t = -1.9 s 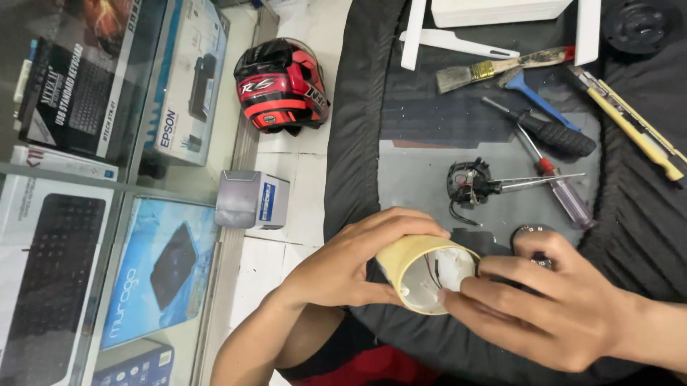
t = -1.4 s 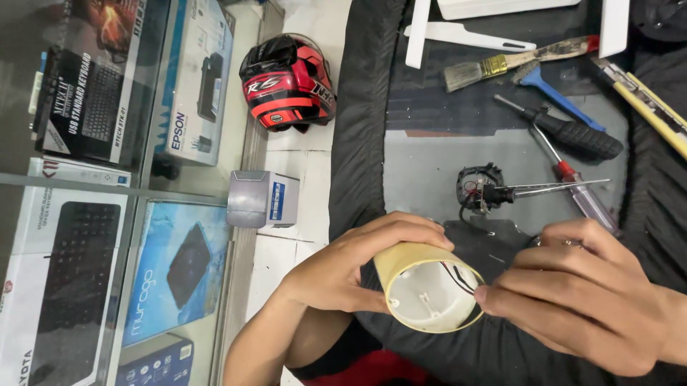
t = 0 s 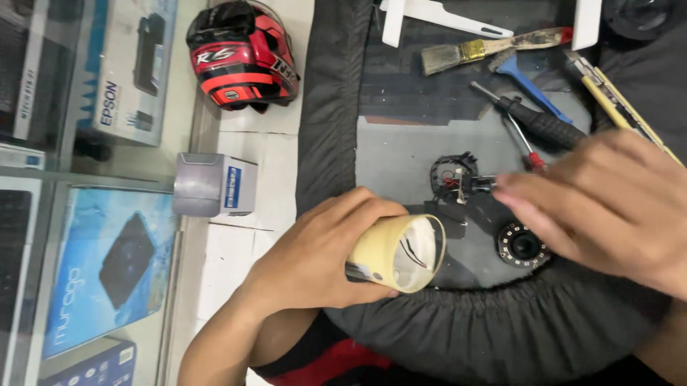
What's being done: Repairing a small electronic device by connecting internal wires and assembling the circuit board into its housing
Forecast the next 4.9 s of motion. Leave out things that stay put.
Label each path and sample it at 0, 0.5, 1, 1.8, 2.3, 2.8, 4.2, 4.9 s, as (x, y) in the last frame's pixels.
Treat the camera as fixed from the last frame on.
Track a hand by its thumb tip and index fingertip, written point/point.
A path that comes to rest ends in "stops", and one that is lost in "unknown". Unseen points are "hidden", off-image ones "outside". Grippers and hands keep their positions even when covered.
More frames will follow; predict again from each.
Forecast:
yellow cylindrical camera housing: (397, 253) (393, 232) (393, 231) (387, 224) stops
small circuit board with lens: (463, 186) (464, 185) (484, 200) (480, 268) (472, 275) (475, 294) (459, 286) (458, 285)
left hand: (398, 292)/(406, 220) (407, 285)/(402, 182) (421, 259)/(406, 198) (461, 299)/(442, 278) (454, 288)/(442, 272) (455, 301)/(453, 287) (434, 271)/(427, 271) (428, 272)/(433, 260)
right hand: (503, 198)/(501, 179) (477, 193)/(482, 174) (503, 207)/(500, 180) (500, 251)/(486, 243) (486, 246)/(478, 250) (483, 265)/(488, 283) (480, 312)/(464, 253) (475, 310)/(463, 256)

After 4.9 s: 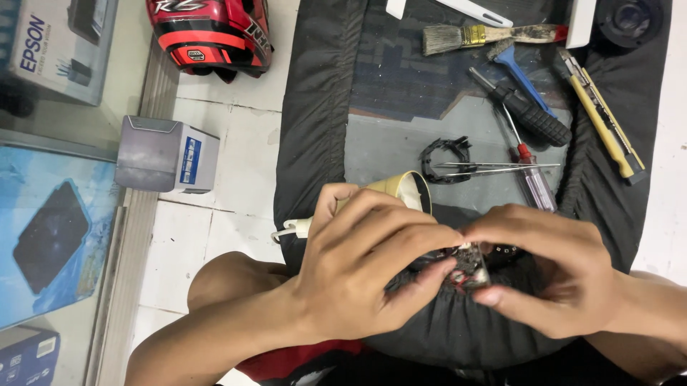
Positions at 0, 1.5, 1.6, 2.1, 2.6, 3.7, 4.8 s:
small circuit board with lens: (468, 267) (432, 230) (436, 234) (469, 267) (474, 275) (491, 293) (460, 297)
short black cable with white connectors: hidden (392, 244) (401, 246) hidden hidden hidden (500, 271)
left hand: (450, 250)/(454, 239) (441, 266)/(432, 202) (447, 271)/(438, 210) (458, 260)/(473, 246) (466, 267)/(477, 250) (486, 301)/(487, 300) (441, 308)/(426, 310)
right hand: (478, 293)/(466, 238) (478, 269)/(481, 252) (485, 267)/(473, 223) (490, 282)/(483, 247) (494, 290)/(487, 253) (488, 312)/(486, 271) (474, 327)/(484, 291)

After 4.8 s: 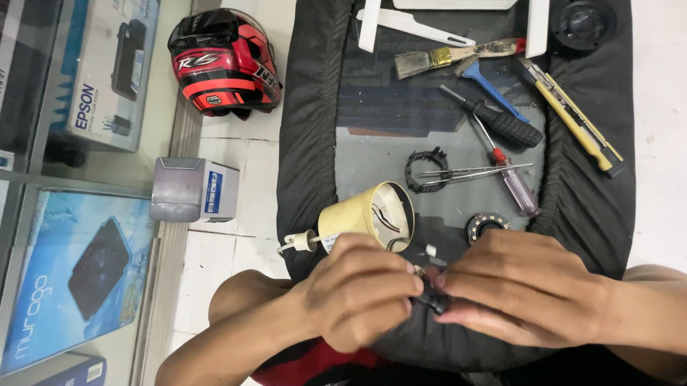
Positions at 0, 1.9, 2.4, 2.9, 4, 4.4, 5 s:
small circuit board with lens: (428, 291) (363, 233) (358, 242) (386, 278) (419, 263) (426, 273) (427, 273)
short black cable with white connectors: (437, 258) (395, 272) (395, 272) (395, 272) hidden hidden hidden
left hand: (412, 301)/(399, 304) (346, 260)/(385, 200) (350, 279)/(372, 209) (378, 312)/(395, 249) (439, 295)/(418, 235) (432, 279)/(432, 251) (438, 293)/(429, 245)

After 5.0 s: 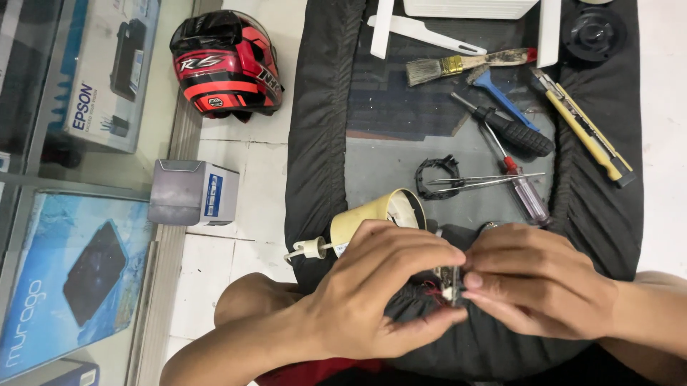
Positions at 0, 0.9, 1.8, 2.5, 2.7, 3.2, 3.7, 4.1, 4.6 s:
small circuit board with lens: (450, 285) (456, 285) (450, 277) (459, 285) (457, 280) (463, 271) (457, 254) (462, 245) (442, 255)
left hand: (464, 307)/(455, 258) (472, 306)/(453, 259) (466, 308)/(451, 254) (464, 304)/(467, 272) (463, 298)/(464, 272) (466, 281)/(464, 270) (445, 249)/(464, 260) (446, 260)/(457, 254) (430, 266)/(441, 261)
right hand: (467, 296)/(474, 279) (472, 298)/(477, 268) (484, 282)/(470, 256) (487, 274)/(481, 257) (486, 270)/(478, 256) (480, 268)/(473, 249) (476, 261)/(477, 242) (477, 263)/(483, 245) (464, 271)/(466, 255)

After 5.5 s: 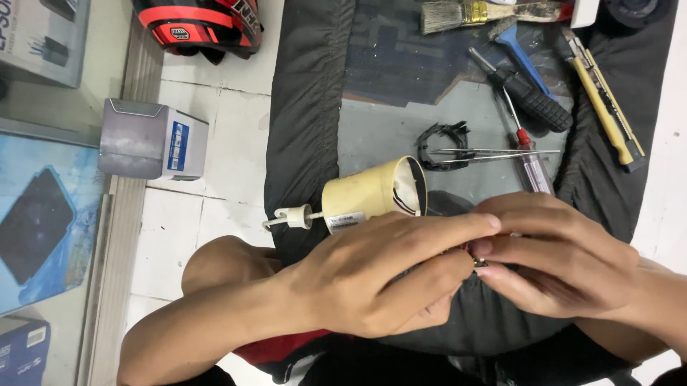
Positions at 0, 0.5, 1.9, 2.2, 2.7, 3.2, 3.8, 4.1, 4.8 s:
small circuit board with lens: (474, 253) (481, 265) (484, 245) (483, 255) (484, 260) (480, 250) (478, 244) (478, 243) (480, 225)
left hand: (459, 261)/(459, 256) (460, 271)/(463, 271) (462, 249)/(460, 251) (461, 249)/(454, 256) (463, 267)/(457, 257) (466, 255)/(449, 242) (469, 255)/(448, 236) (469, 251)/(447, 236) (478, 253)/(477, 232)
right hand: (482, 269)/(490, 247) (503, 284)/(493, 270) (491, 276)/(516, 259) (492, 288)/(512, 269) (498, 284)/(514, 264) (485, 263)/(509, 236) (486, 259)/(503, 230) (483, 258)/(500, 230) (490, 237)/(497, 199)

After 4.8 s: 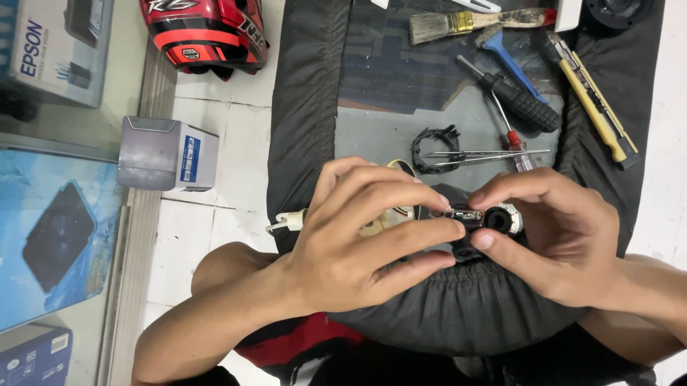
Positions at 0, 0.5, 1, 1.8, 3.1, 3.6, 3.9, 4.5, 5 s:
small circuit board with lens: (464, 223) (453, 225) (460, 226) (471, 237) (473, 254) (471, 255) (471, 248) stops
left hand: (457, 248)/(455, 229) (450, 243)/(454, 234) (450, 241)/(459, 228) (445, 240)/(439, 214) (478, 287)/(451, 228) (474, 274)/(477, 235) (471, 274)/(471, 235) (466, 260)/(455, 240) (479, 266)/(478, 258)
right hand: (478, 236)/(482, 199) (461, 258)/(469, 194) (455, 251)/(469, 200) (457, 251)/(469, 206) (477, 271)/(474, 224) (468, 274)/(488, 235) (489, 287)/(497, 236) (477, 274)/(497, 254) (484, 275)/(485, 255)

